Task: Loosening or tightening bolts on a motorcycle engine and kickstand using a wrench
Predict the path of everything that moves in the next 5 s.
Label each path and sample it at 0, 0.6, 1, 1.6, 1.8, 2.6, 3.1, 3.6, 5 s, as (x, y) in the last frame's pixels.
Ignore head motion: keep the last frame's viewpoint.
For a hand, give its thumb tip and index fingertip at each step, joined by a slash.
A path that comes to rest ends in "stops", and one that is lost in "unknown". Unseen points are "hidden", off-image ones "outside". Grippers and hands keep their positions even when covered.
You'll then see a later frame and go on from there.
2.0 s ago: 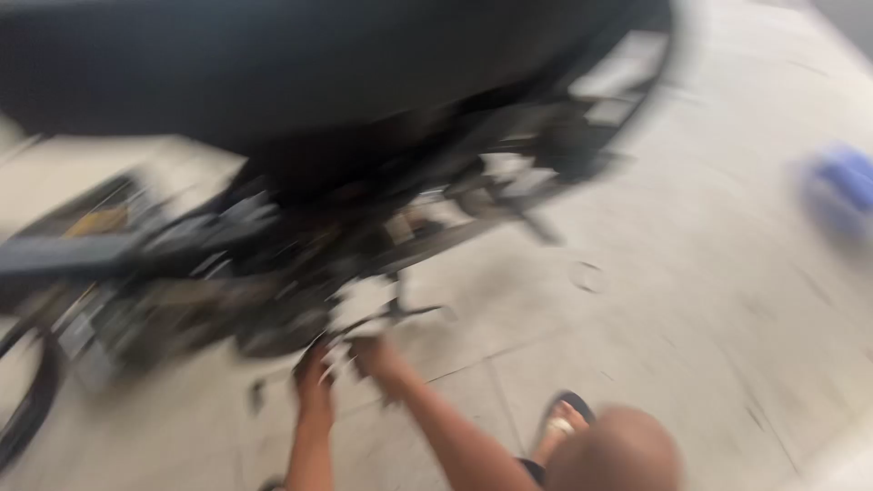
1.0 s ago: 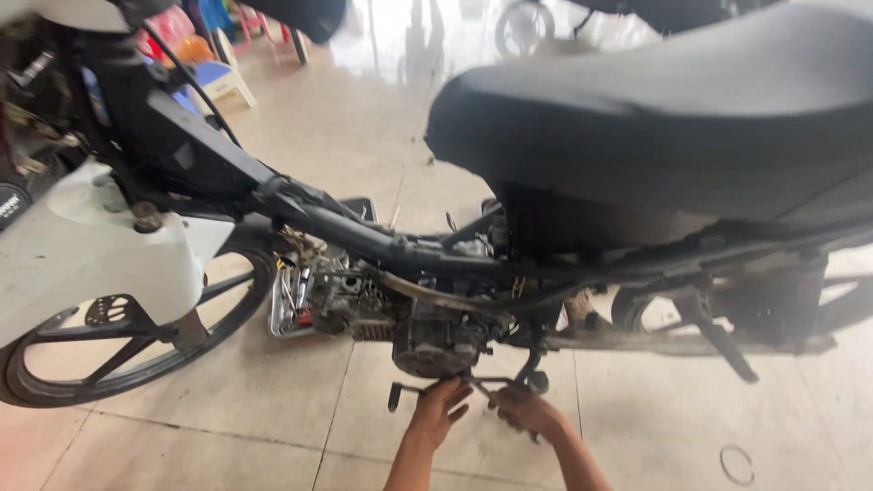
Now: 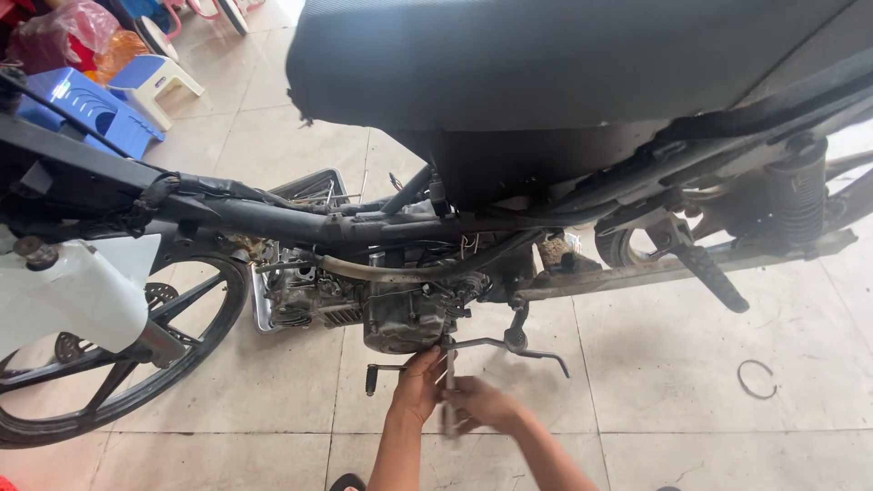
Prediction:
silver combination wrench: (450, 390) (456, 388) (474, 384) hidden hidden (483, 362) (475, 370) (430, 399) (470, 375)
left hand: (434, 353)/(439, 346) (434, 350)/(437, 344) (435, 349)/(441, 344) (441, 340)/(453, 336) (444, 339)/(455, 338) (436, 351)/(428, 354) (430, 355)/(429, 352) (436, 349)/(428, 350) (432, 349)/(422, 351)
right hand: (448, 395)/(443, 398) (453, 401)/(447, 396) (471, 383)/(473, 401) (549, 371)/(542, 376) (514, 358)/(514, 361) (482, 360)/(489, 377) (469, 375)/(473, 375) (422, 400)/(423, 395) (467, 382)/(476, 376)

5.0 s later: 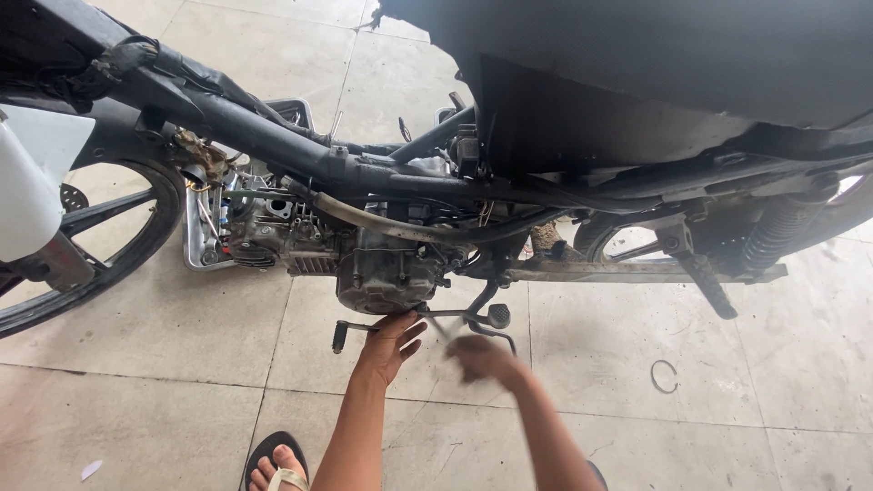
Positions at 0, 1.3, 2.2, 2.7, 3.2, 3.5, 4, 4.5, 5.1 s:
silver combination wrench: (450, 342) (412, 318) (402, 339) (441, 334) (452, 326) (423, 337) (407, 345) (436, 336) (453, 319)
right hand: (449, 348)/(453, 344) (415, 336)/(412, 331) (399, 344)/(394, 357) (446, 340)/(443, 342) (448, 337)/(451, 335) (420, 343)/(423, 336) (402, 346)/(401, 345) (439, 343)/(440, 352) (448, 326)/(455, 340)

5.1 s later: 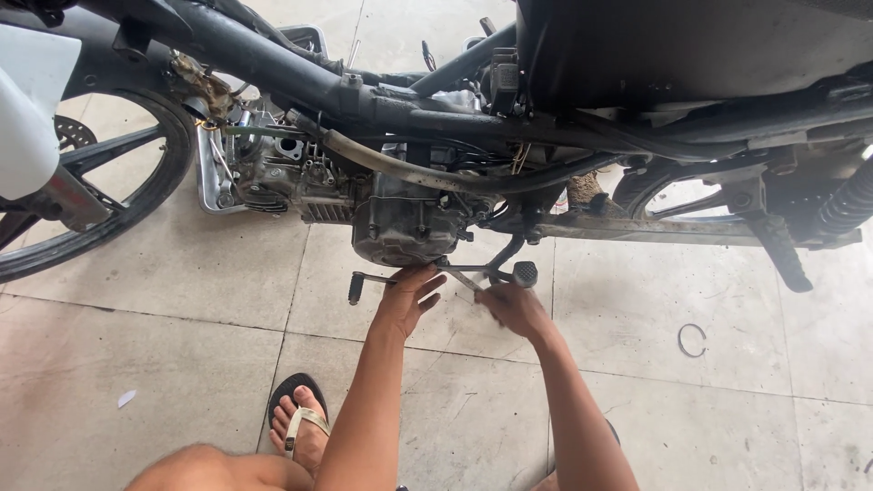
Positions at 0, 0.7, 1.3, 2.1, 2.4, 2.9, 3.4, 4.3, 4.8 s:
silver combination wrench: (479, 289) (463, 301) (480, 284) (475, 297) (438, 318) (437, 317) (480, 294) (424, 319) (462, 310)
left hand: (437, 266)/(424, 265) (387, 263)/(396, 258) (392, 264)/(400, 258) (435, 269)/(423, 267) stops
right hand: (474, 297)/(480, 311) (468, 318)/(465, 322) (491, 293)/(494, 308) (481, 303)/(482, 314) (434, 327)/(431, 323) (429, 332)/(429, 329) (489, 303)/(494, 312) (416, 351)/(412, 347) (467, 321)/(463, 325)

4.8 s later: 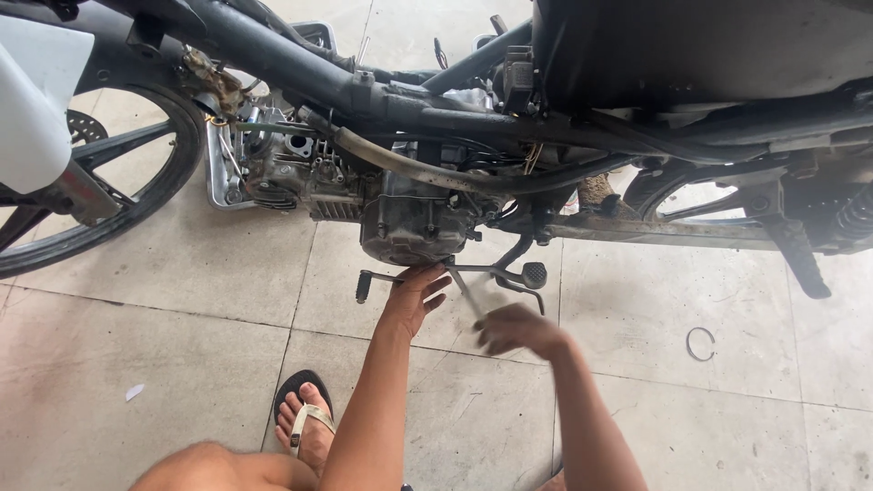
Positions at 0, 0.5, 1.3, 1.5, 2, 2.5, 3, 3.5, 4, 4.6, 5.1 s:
silver combination wrench: (475, 308) (504, 277) (473, 313) (439, 319) (483, 305) (459, 314) (442, 309) (488, 288) (450, 317) (441, 315) (494, 286)
left hand: (445, 267)/(430, 266) (444, 268)/(431, 267) (445, 267)/(432, 267) (446, 268)/(431, 266) (445, 267)/(435, 266) (419, 272)/(417, 267) (402, 261)/(410, 255) (409, 271)/(411, 266) (438, 269)/(427, 265) stops
right hand: (480, 320)/(475, 324) (527, 286)/(521, 285) (476, 334)/(474, 336) (428, 344)/(424, 342) (489, 322)/(488, 330) (454, 331)/(455, 349) (446, 339)/(433, 343) (502, 296)/(503, 308) (451, 330)/(446, 321) (433, 340)/(428, 338) (514, 285)/(517, 301)

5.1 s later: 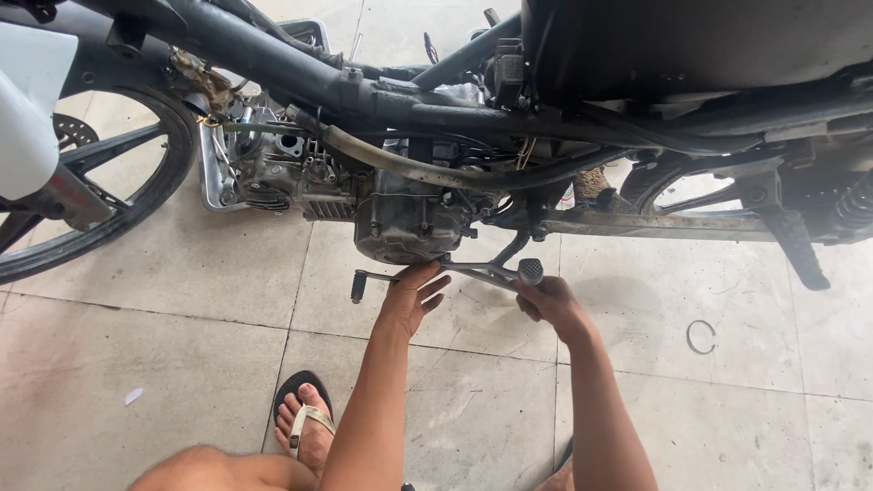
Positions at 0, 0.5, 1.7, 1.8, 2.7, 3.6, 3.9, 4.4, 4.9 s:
silver combination wrench: (495, 281) (537, 286) hidden hidden hidden hidden hidden hidden hidden
left hand: (441, 265)/(426, 264) (351, 265)/(370, 266) (347, 268)/(366, 270) (349, 265)/(368, 267) (353, 265)/(383, 274) (422, 262)/(423, 261) (424, 269)/(429, 263) (432, 266)/(441, 263) (432, 269)/(441, 266)
right hand: (515, 279)/(518, 296) (553, 252)/(534, 261) (500, 262)/(518, 261) (503, 261)/(516, 262) (500, 260)/(512, 260) (471, 308)/(478, 305) (433, 303)/(433, 295) (424, 301)/(426, 293) (434, 331)/(440, 321)

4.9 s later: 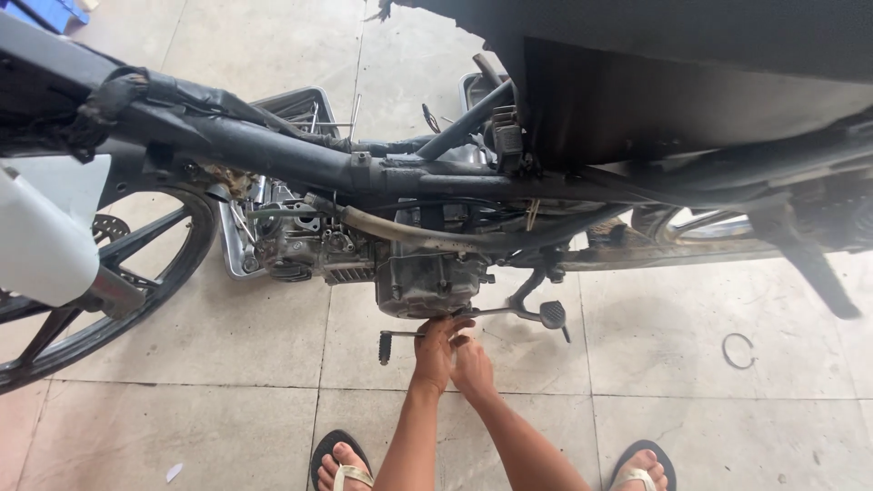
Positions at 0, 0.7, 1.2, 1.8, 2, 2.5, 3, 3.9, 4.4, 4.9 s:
silver combination wrench: hidden (462, 362) (513, 328) (516, 318) (495, 355) (515, 324) (468, 363) (511, 381) (448, 360) (457, 356)
left hand: (448, 318)/(456, 314) (445, 315)/(446, 316) (448, 314)/(443, 312) (446, 314)/(444, 311) (445, 313)/(442, 310) (445, 312)/(443, 310) (443, 310)/(441, 307) (440, 311)/(447, 306) (443, 309)/(443, 314) (442, 312)/(438, 308)
right hand: (457, 373)/(461, 361) (457, 369)/(449, 367) (527, 338)/(525, 343) (541, 322)/(538, 320) (501, 371)/(496, 373) (537, 332)/(534, 328) (465, 380)/(459, 378) (494, 340)/(489, 347) (456, 325)/(448, 323) (452, 349)/(447, 349)

